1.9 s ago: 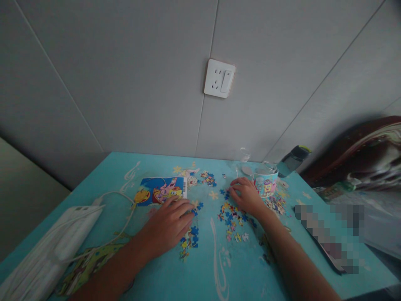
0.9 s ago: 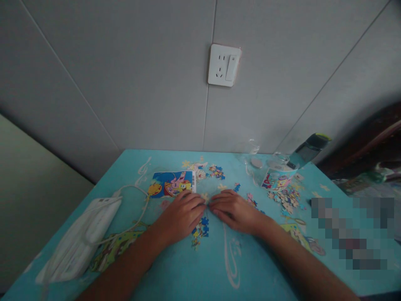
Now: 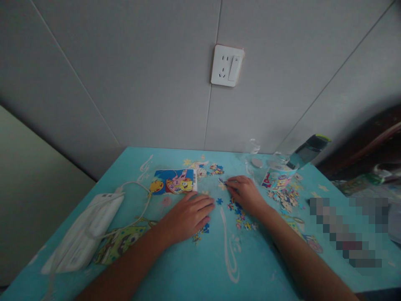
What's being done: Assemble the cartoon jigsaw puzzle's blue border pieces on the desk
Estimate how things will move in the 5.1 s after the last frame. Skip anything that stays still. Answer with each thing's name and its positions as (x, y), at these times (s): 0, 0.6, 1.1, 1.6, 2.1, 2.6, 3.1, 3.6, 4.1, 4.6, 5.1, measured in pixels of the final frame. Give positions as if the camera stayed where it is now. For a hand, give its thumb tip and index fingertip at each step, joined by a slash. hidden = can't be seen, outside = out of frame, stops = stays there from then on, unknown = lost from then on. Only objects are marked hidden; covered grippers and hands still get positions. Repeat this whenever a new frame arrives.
blue puzzle piece: (220, 201) (220, 201) (220, 201) (220, 201) (220, 201) (220, 201) (215, 192) (211, 194) hidden hidden hidden
left hand: (211, 218)/(218, 208) (214, 222)/(219, 212) (216, 224)/(221, 210) (217, 224)/(222, 209) (207, 214)/(215, 207) (206, 214)/(214, 209) (206, 215)/(212, 211) (206, 216)/(213, 211) (205, 213)/(212, 208) (205, 212)/(212, 207) (204, 207)/(208, 200)
right hand: (229, 187)/(224, 184) (222, 191)/(219, 185) (232, 185)/(227, 184) (226, 187)/(226, 184) (223, 185)/(223, 189) (224, 201)/(220, 199) (220, 200)/(216, 195) (221, 188)/(217, 187) (213, 186)/(206, 179) (214, 187)/(207, 181) (221, 185)/(214, 181)

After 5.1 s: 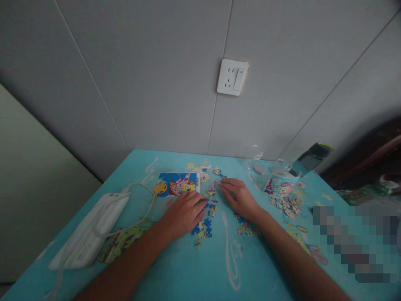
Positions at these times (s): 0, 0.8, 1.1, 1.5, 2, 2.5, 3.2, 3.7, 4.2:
right hand: (224, 190)/(217, 185) (221, 196)/(213, 191) (222, 195)/(215, 190) (225, 194)/(217, 188) (233, 198)/(227, 199) (225, 199)/(216, 196) (225, 199)/(211, 187) (226, 199)/(210, 191) (228, 198)/(213, 189)

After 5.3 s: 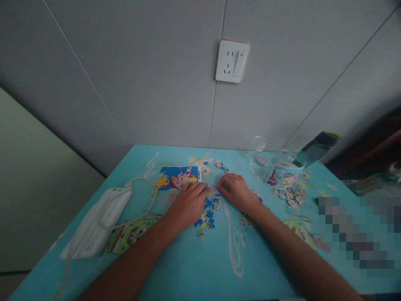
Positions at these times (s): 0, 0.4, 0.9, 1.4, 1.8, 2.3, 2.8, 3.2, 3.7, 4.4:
right hand: (219, 187)/(219, 186) (222, 185)/(219, 185) (239, 179)/(236, 178) (231, 193)/(221, 192) (236, 187)/(224, 181) (231, 189)/(216, 181) (239, 179)/(231, 173) (237, 181)/(229, 179) (229, 189)/(218, 184) (223, 174)/(215, 167)

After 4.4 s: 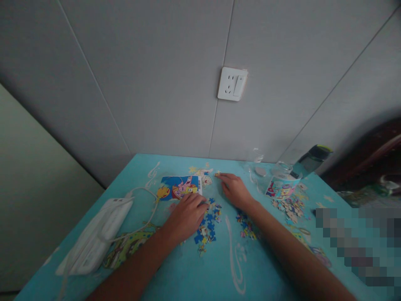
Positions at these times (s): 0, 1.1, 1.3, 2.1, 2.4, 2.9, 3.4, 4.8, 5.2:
blue puzzle piece: hidden (221, 174) (222, 174) (226, 192) (220, 195) (213, 199) (213, 199) hidden hidden
left hand: (204, 212)/(211, 208) (206, 212)/(211, 210) (206, 212)/(211, 209) (206, 212)/(212, 209) (206, 213)/(213, 209) (208, 216)/(216, 210) (210, 219)/(218, 215) (211, 215)/(214, 198) (223, 226)/(225, 205)
right hand: (223, 185)/(216, 178) (237, 187)/(231, 187) (231, 181)/(222, 176) (238, 192)/(230, 190) (231, 201)/(221, 196) (231, 195)/(218, 186) (230, 189)/(219, 181) (236, 214)/(232, 195) (237, 206)/(233, 190)

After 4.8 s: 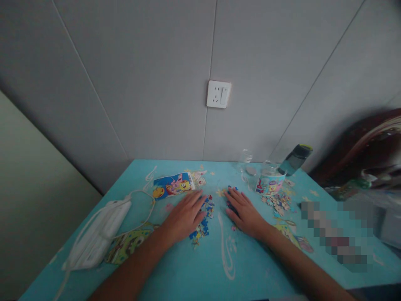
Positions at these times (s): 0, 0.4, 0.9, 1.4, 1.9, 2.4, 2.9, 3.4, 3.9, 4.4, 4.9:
left hand: (205, 211)/(207, 196) (215, 221)/(217, 202) (216, 218)/(219, 201) (197, 231)/(202, 210) (194, 228)/(201, 208) (197, 225)/(204, 206) (199, 225)/(207, 206) (200, 226)/(208, 207) (202, 228)/(211, 210) (201, 224)/(209, 205) (187, 198)/(186, 190)
right hand: (227, 209)/(223, 193) (228, 203)/(225, 188) (227, 213)/(223, 193) (224, 204)/(222, 188) (227, 194)/(224, 182) (232, 197)/(233, 184) (227, 193)/(228, 181) (233, 197)/(237, 184) (230, 196)/(229, 184) (216, 209)/(209, 196) (228, 201)/(225, 187)

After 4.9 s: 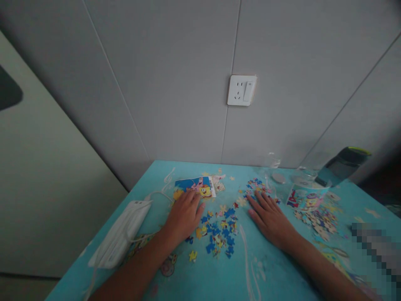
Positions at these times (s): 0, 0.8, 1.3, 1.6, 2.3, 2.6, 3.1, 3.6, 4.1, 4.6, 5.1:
cartoon reference picture card: (195, 188) (204, 191) (205, 190) (206, 188) (206, 188) (205, 189) (210, 186) stops
left hand: (204, 205)/(204, 196) (194, 200)/(199, 194) (195, 207)/(199, 199) (192, 219)/(197, 203) (194, 213)/(200, 200) (196, 211)/(200, 199) (198, 206)/(206, 196) (195, 206)/(204, 199) (206, 213)/(213, 207) (204, 209)/(206, 202) (205, 209)/(208, 198)
right hand: (251, 213)/(247, 195) (247, 213)/(239, 199) (256, 210)/(249, 202) (253, 212)/(249, 203) (247, 201)/(243, 192) (241, 202)/(237, 192) (254, 198)/(250, 191) (252, 199)/(248, 192) (237, 221)/(231, 217) (232, 220)/(225, 214) (234, 223)/(230, 218)

